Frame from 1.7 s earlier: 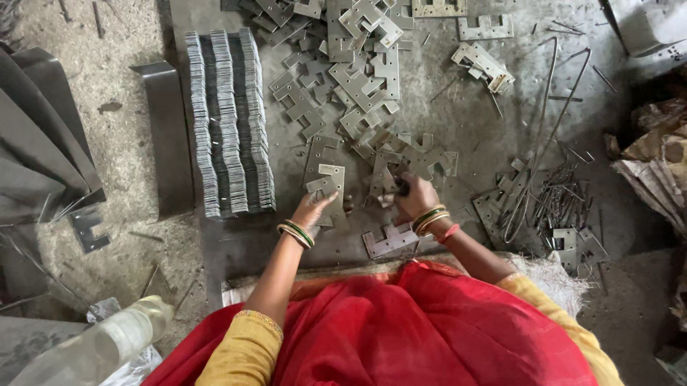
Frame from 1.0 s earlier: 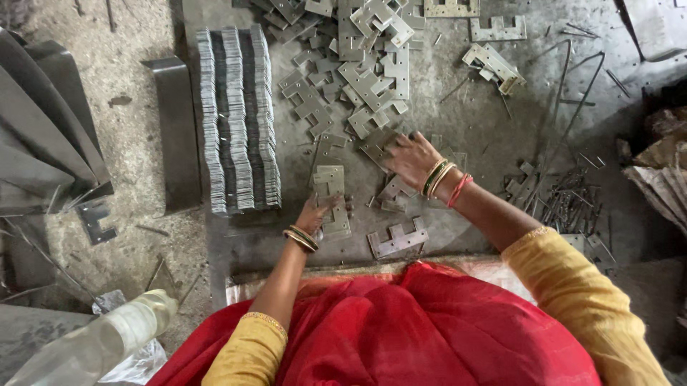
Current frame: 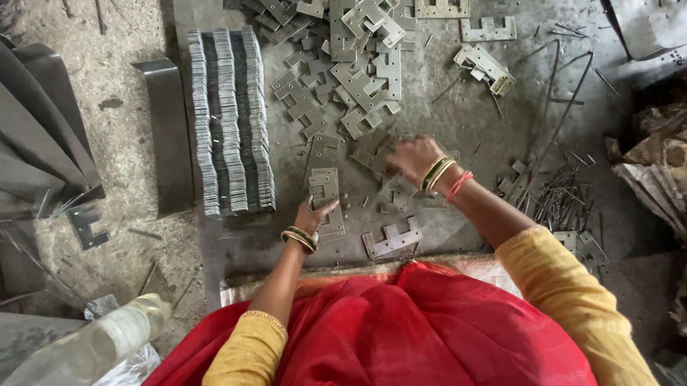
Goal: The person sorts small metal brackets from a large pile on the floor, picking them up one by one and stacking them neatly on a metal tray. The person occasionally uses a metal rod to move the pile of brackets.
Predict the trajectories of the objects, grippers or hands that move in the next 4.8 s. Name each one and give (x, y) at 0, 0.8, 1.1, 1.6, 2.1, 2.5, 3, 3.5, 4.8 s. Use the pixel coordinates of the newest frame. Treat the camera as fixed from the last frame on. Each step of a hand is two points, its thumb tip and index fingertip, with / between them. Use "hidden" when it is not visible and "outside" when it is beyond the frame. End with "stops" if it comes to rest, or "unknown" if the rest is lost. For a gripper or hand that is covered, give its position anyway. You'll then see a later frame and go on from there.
bunch of notched metal brackets: (326, 200) (323, 207) (321, 211) (320, 211) (319, 207) (323, 206) (317, 195) (347, 197) (353, 195)
rusty notched bracket: hidden hidden hidden hidden hidden (372, 123) (408, 163) hidden hidden
left hand: (335, 203)/(328, 192) (327, 199)/(328, 194) (317, 194)/(323, 190) (325, 203)/(324, 192) (328, 201)/(326, 195) (332, 199)/(321, 194) (318, 205)/(318, 193) (331, 169)/(340, 170) (332, 177)/(361, 185)
right hand: (408, 167)/(394, 161) (383, 172)/(384, 153) (394, 160)/(382, 137) (354, 141)/(333, 122) (362, 140)/(340, 132) (385, 129)/(377, 112) (423, 170)/(425, 153) (447, 171)/(427, 149) (459, 214)/(465, 211)

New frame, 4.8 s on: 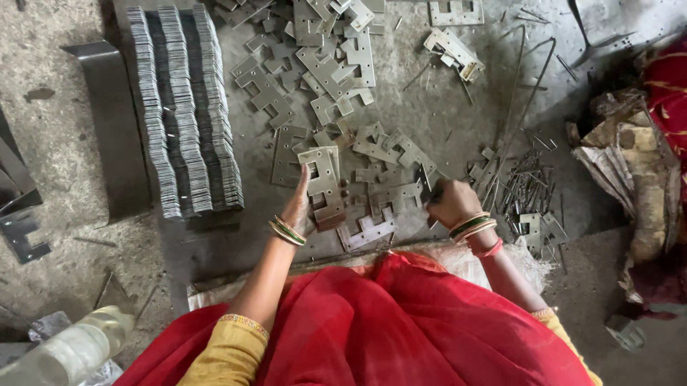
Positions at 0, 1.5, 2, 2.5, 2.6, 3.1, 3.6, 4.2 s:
bunch of notched metal brackets: (323, 187) (324, 189) (334, 183) (302, 165) (296, 168) (305, 183) (328, 194) (298, 195)
dark notched bracket: hidden (374, 143) (375, 155) (390, 149) (389, 146) hidden hidden hidden
grey notched bracket: (395, 196) (395, 196) (395, 196) (395, 196) (395, 196) (395, 196) (352, 209) hidden
left hand: (301, 169)/(332, 175) (284, 169)/(333, 174) (319, 173)/(321, 169) (300, 155)/(298, 152) (301, 158)/(296, 156) (279, 165)/(306, 164) (309, 178)/(323, 172) (254, 174)/(310, 175)
right hand: (431, 201)/(437, 197) (396, 154)/(391, 133) (381, 156)/(379, 144) (396, 150)/(401, 140) (397, 148)/(400, 140) (402, 201)/(391, 178) (390, 188)/(394, 170) (392, 150)/(411, 130)

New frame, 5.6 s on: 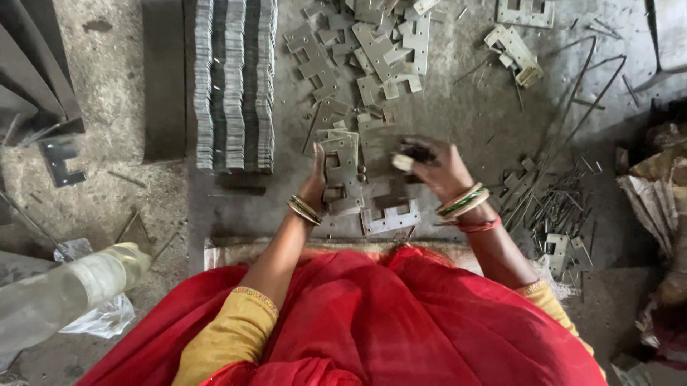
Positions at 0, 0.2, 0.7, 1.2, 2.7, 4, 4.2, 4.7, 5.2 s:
bunch of notched metal brackets: (341, 172) (340, 172) (319, 171) (308, 172) (292, 159) (296, 162) (321, 174) (332, 184) (322, 158)
pale silver notched bracket: (391, 219) (391, 219) (407, 183) hidden hidden hidden hidden hidden hidden
shiny notched bracket: hidden hidden hidden hidden hidden (440, 156) (424, 129) (411, 127) (277, 62)
left hand: (315, 151)/(329, 150) (309, 141)/(319, 139) (288, 144)/(327, 149) (271, 145)/(297, 149) (232, 138)/(293, 130) (309, 160)/(307, 154) (337, 177)/(331, 168) (346, 186)/(335, 174) (341, 162)/(327, 165)
right hand: (404, 165)/(404, 144) (391, 203)/(389, 190) (401, 198)/(392, 179) (376, 174)/(388, 151) (387, 189)/(380, 184) (444, 145)/(447, 135) (439, 143)/(438, 129) (424, 134)/(425, 120) (302, 38)/(295, 15)

